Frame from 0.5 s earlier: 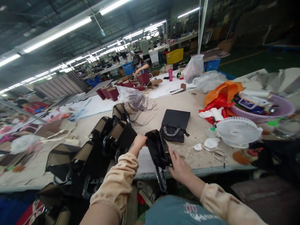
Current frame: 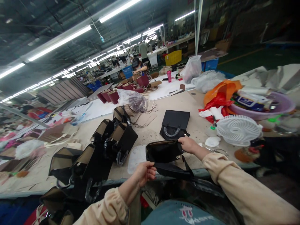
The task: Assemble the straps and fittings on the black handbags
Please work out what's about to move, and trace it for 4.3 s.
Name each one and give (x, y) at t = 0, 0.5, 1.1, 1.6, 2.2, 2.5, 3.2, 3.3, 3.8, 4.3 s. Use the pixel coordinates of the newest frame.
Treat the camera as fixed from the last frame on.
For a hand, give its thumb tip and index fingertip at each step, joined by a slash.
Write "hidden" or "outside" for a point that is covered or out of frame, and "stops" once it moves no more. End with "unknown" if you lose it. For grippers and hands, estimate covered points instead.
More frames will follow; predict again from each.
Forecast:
black handbag with plastic-wrapped handles: (168, 160) (171, 164) (168, 160) (166, 157) (167, 158) (166, 157) (167, 157) (167, 157) (167, 156) (165, 154)
left hand: (152, 163)/(154, 169) (167, 157)/(165, 152) (166, 151)/(165, 149) (165, 149)/(164, 150) (165, 149)/(163, 149) (164, 148)/(162, 149) (162, 146)/(163, 148) stops
right hand: (181, 145)/(177, 145) (182, 149)/(177, 147) (173, 156)/(174, 154) unknown

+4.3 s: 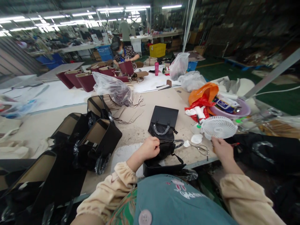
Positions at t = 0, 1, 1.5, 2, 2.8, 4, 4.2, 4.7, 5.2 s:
left hand: (158, 147)/(159, 150) (158, 147)/(158, 149) (158, 147)/(158, 150) (158, 145)/(159, 148) (165, 149)/(161, 148) (164, 147)/(161, 150) (163, 147)/(161, 150) (162, 145)/(160, 147) (162, 145)/(159, 147)

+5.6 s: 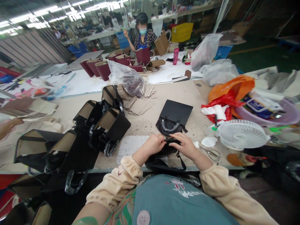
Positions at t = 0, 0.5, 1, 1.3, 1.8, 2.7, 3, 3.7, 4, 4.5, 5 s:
left hand: (164, 142)/(163, 144) (161, 143)/(159, 143) (160, 139)/(158, 141) (160, 138)/(158, 140) (160, 138)/(157, 140) (156, 144)/(154, 145) (154, 142)/(153, 145) (153, 140)/(152, 143) (153, 141)/(153, 144) (153, 147)/(151, 140) (153, 143)/(153, 137)
right hand: (171, 143)/(169, 135) (168, 140)/(166, 139) (167, 139)/(167, 139) (167, 138)/(167, 139) (171, 141)/(169, 133) (161, 140)/(159, 138) (160, 141)/(158, 138) (160, 139)/(161, 140) (157, 143)/(156, 137) (156, 140)/(158, 140) (160, 138)/(164, 140)

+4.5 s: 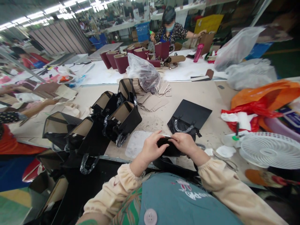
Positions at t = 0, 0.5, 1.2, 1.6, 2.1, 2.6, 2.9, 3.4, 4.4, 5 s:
black handbag with plastic-wrapped handles: (172, 157) (176, 157) (176, 158) (176, 157) (176, 158) (178, 155) (177, 154) (175, 161) (143, 192) (142, 190)
left hand: (167, 146)/(165, 139) (167, 142)/(167, 136) (168, 137)/(167, 139) (166, 136)/(165, 138) (167, 136)/(165, 137) (166, 134)/(165, 136) (167, 134)/(165, 136) (166, 138)/(164, 138) (137, 165)/(137, 162) (138, 163)/(138, 161)
right hand: (169, 140)/(171, 140) (175, 138)/(178, 141) (175, 141)/(177, 142) (180, 141)/(178, 138) (180, 139)/(179, 138) (194, 144)/(190, 142) (193, 149)/(192, 143) (193, 155)/(191, 155) (158, 181)/(162, 179) (150, 173)/(153, 163)

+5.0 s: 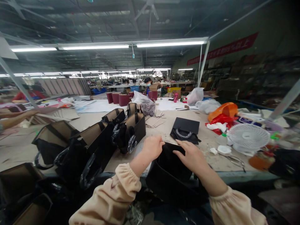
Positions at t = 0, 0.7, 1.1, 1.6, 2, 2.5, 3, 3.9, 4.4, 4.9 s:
black handbag with plastic-wrapped handles: (172, 175) (173, 162) (176, 162) (175, 160) stops
left hand: (163, 142)/(161, 143) (168, 142)/(166, 141) (168, 140)/(168, 141) (167, 138)/(167, 140) (168, 141)/(167, 142) (171, 141)/(170, 142) (170, 142)/(171, 144) (168, 139)/(167, 142) stops
right hand: (177, 150)/(176, 140) (174, 142)/(174, 140) (175, 142)/(176, 142) (170, 144)/(172, 141) (172, 144)/(174, 143) (173, 143)/(173, 139) (173, 141)/(172, 140) (173, 140)/(174, 142) (173, 140)/(174, 142) (171, 141)/(171, 143)

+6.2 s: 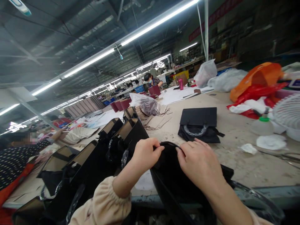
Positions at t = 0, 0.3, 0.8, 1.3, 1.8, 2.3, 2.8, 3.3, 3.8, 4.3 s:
black handbag with plastic-wrapped handles: (183, 184) (182, 183) (179, 182) (177, 182) (176, 182) (177, 183) (175, 184) (177, 184) (180, 186) (185, 198)
left hand: (163, 148)/(160, 152) (167, 147)/(164, 146) (167, 144)/(169, 142) (167, 146)/(169, 144) (168, 145)/(170, 143) (168, 145)/(171, 144) (166, 146)/(170, 146) (170, 151)/(173, 147) (169, 148)/(171, 143) (158, 178)/(147, 154)
right hand: (180, 149)/(181, 154) (180, 148)/(182, 152) (178, 147)/(181, 150) (176, 149)/(179, 151) (176, 148)/(180, 152) (176, 149)/(177, 150) (183, 151)/(179, 139) (185, 153)/(181, 150) (188, 154)/(183, 151) (187, 158)/(188, 162)

